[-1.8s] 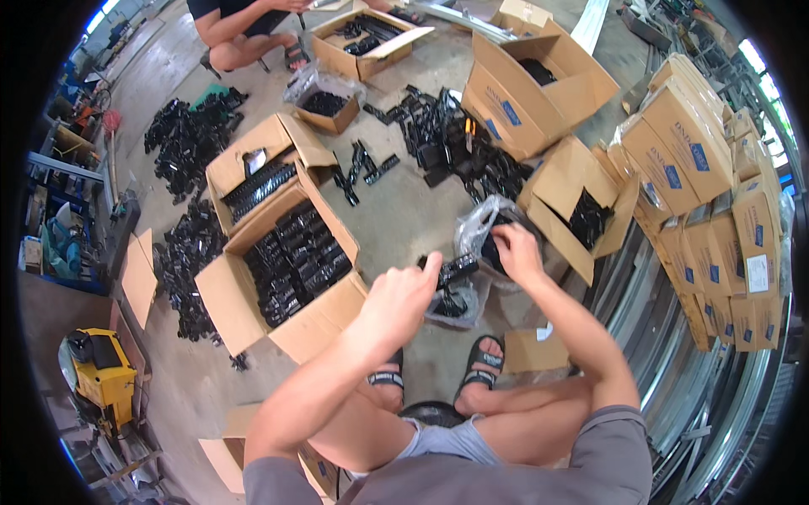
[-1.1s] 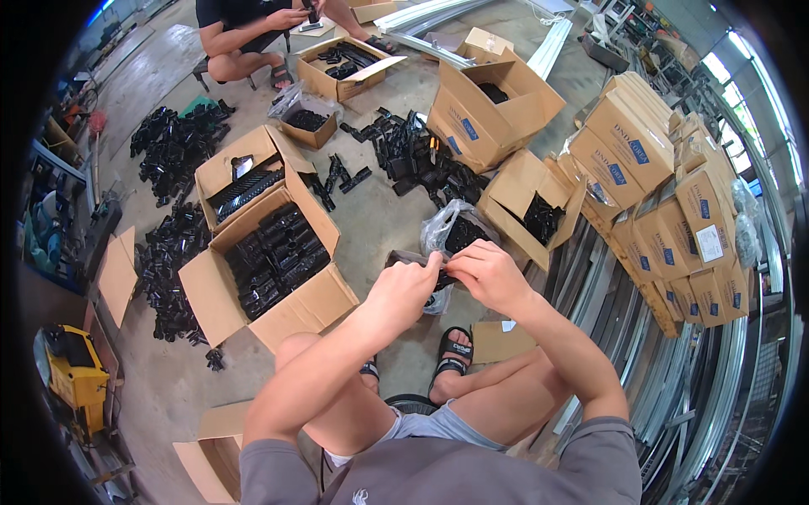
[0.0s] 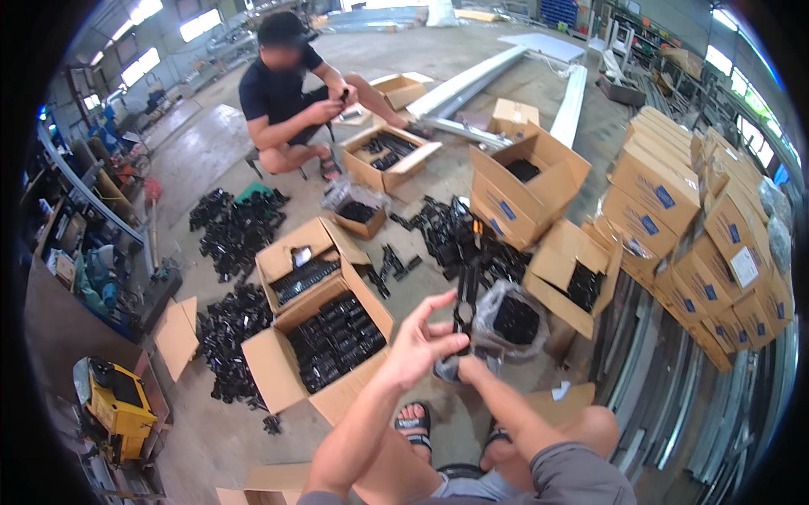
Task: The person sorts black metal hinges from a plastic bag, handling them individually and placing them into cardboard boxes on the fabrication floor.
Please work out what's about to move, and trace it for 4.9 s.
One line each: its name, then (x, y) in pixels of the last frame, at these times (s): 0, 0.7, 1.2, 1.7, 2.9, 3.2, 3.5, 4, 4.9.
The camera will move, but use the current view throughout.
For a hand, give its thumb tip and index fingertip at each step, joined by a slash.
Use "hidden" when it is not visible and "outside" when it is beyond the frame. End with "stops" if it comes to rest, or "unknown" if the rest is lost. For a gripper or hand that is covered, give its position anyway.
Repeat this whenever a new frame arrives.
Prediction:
black metal hinge: (465, 309) (467, 309) (475, 303) (503, 321) (510, 330) (509, 331) (509, 331) (500, 332) hidden
left hand: (467, 339)/(454, 294) (470, 335)/(459, 291) (477, 333)/(465, 291) (505, 354)/(494, 304) (505, 363)/(499, 313) (504, 364)/(497, 313) (504, 365)/(497, 313) (487, 366)/(490, 311) (493, 333)/(495, 318)
right hand: (459, 369)/(457, 366) (469, 376)/(471, 373) (511, 302)/(508, 298) (522, 313)/(523, 301) (531, 327)/(536, 319) (530, 327)/(535, 319) (530, 323)/(534, 323) (518, 315)/(520, 321) (468, 299)/(474, 287)

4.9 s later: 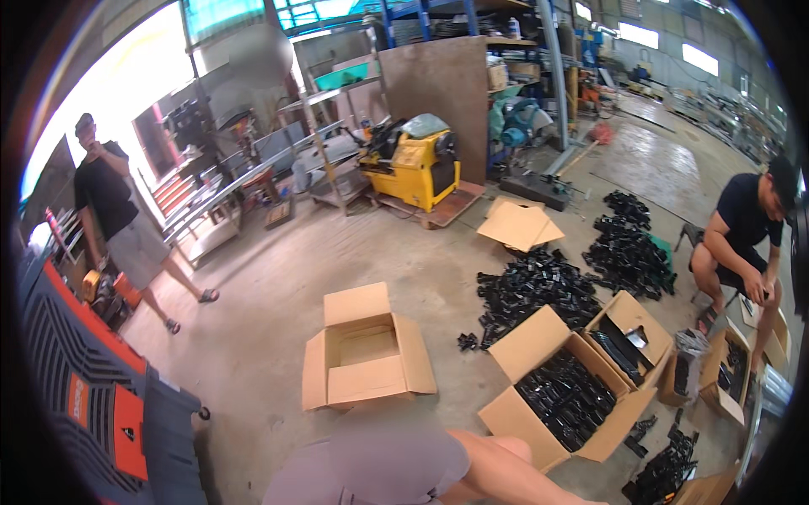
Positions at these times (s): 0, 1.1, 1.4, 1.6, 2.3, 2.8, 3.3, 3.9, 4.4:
black metal hinge: hidden outside outside outside outside (646, 478) (645, 477) (650, 471) (647, 495)
left hand: outside outside outside/(624, 502) outside outside/(621, 500) (629, 486)/(637, 482) (626, 487)/(636, 480) (631, 482)/(640, 476) (624, 504)/(646, 484)

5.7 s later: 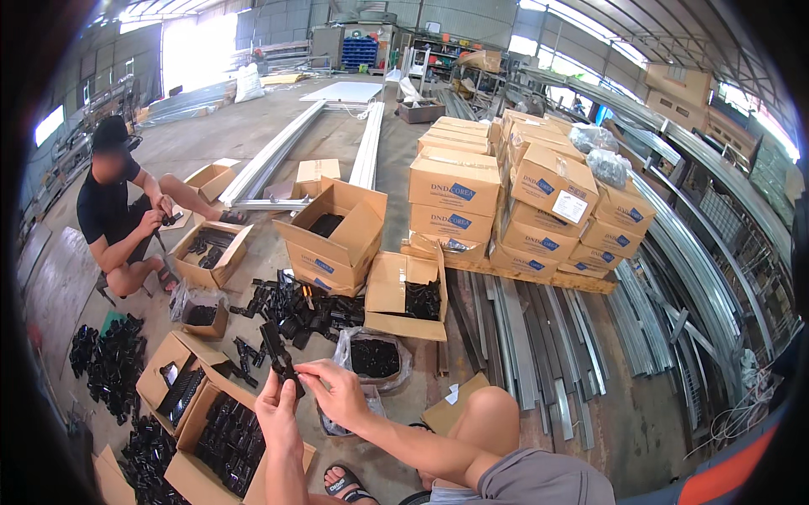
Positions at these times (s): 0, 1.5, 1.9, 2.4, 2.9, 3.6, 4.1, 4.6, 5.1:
black metal hinge: (282, 360) (283, 363) (276, 361) (293, 358) (308, 359) (325, 366) (288, 363) (236, 463) hidden
left hand: (292, 382)/(286, 364) (295, 385)/(287, 365) (287, 383)/(287, 371) (298, 382)/(294, 365) (316, 384)/(316, 368) (330, 387)/(332, 373) (299, 389)/(292, 365) (235, 466)/(222, 453) (235, 463)/(229, 446)
right hand: (306, 375)/(301, 365) (308, 378)/(302, 371) (300, 378)/(299, 369) (312, 375)/(318, 373) (327, 379)/(335, 380) (339, 380)/(344, 380) (387, 373)/(386, 388) (454, 367)/(456, 384) (458, 367)/(464, 379)

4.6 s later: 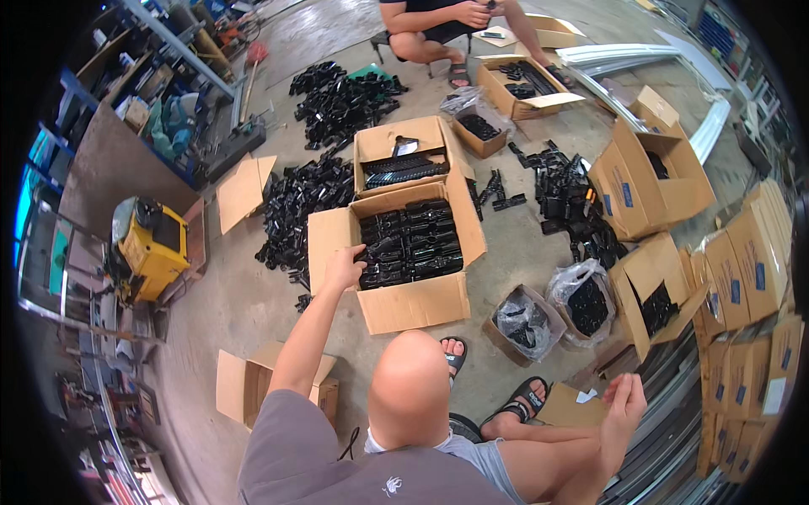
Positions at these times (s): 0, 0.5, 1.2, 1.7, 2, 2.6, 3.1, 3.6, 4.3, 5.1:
black metal hinge: hidden hidden (543, 224) (541, 231) (517, 260) (526, 245) (535, 256) (608, 258) (609, 281) (607, 312)
black metal hinge half: hidden hidden hidden (542, 232) (523, 254) (531, 248) hidden hidden (516, 249) (516, 249)
black metal hinge half: hidden hidden hidden (547, 228) (530, 258) stops
black metal hinge half: hidden hidden hidden (547, 229) (525, 264) (517, 276) stops
left hand: (364, 264)/(364, 244) (366, 259)/(374, 242) (533, 238)/(529, 228) (534, 245)/(527, 234) (502, 276)/(495, 263) (517, 256)/(520, 249) (520, 256)/(523, 252) (599, 257)/(600, 265) (606, 286)/(606, 299) (604, 329)/(606, 327)
right hand: (629, 373)/(613, 386) (625, 373)/(615, 385) (581, 351)/(580, 349) (598, 351)/(598, 345) (590, 355)/(590, 344) (590, 364)/(591, 348) (577, 375)/(579, 357) (610, 341)/(608, 328) (641, 286)/(633, 272) (632, 296)/(626, 283)

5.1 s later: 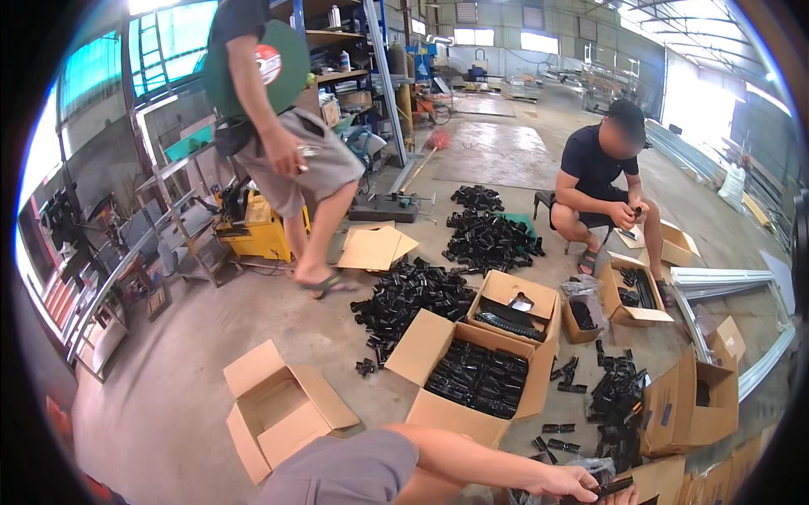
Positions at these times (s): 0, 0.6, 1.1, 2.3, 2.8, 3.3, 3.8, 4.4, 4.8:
black metal hinge: (604, 489) (594, 490) (583, 489) (590, 494) (589, 428) (558, 437) (543, 425) (580, 434) (571, 441)
left hand: (596, 499)/(597, 501) outside/(581, 499) outside/(573, 490) outside/(581, 489) (568, 445)/(585, 422) (536, 455)/(562, 424) (524, 441)/(544, 414) (559, 450)/(575, 426) (544, 455)/(565, 434)
right hand: (629, 483)/(629, 475) (616, 485)/(616, 478) (600, 491)/(608, 481) (599, 489)/(614, 473) (568, 480)/(562, 484) (445, 478)/(437, 475) (465, 479)/(444, 486) (455, 482)/(441, 484) outside/(579, 504)

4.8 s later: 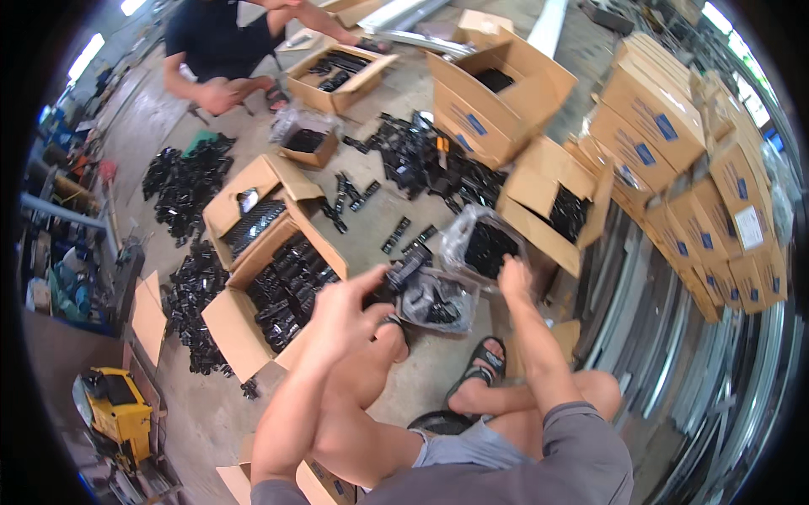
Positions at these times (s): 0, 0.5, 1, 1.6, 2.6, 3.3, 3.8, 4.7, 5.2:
black metal hinge: (397, 276) (426, 290) (427, 303) (427, 302) (424, 280) (413, 274) (399, 267) (441, 279) (437, 278)
left hand: (395, 309)/(390, 267) (405, 320)/(413, 280) (406, 327)/(416, 290) (413, 329)/(433, 281) (420, 316)/(406, 252) (414, 307)/(405, 247) (397, 305)/(381, 244) (443, 320)/(428, 254) (437, 319)/(423, 254)
right hand: (508, 264)/(507, 261) (511, 257)/(509, 249) (454, 297)/(456, 291) (458, 302)/(457, 295) (439, 313)/(441, 308) (435, 315)/(435, 311) (451, 284)/(449, 276) (465, 270)/(468, 259) (458, 271)/(460, 257)

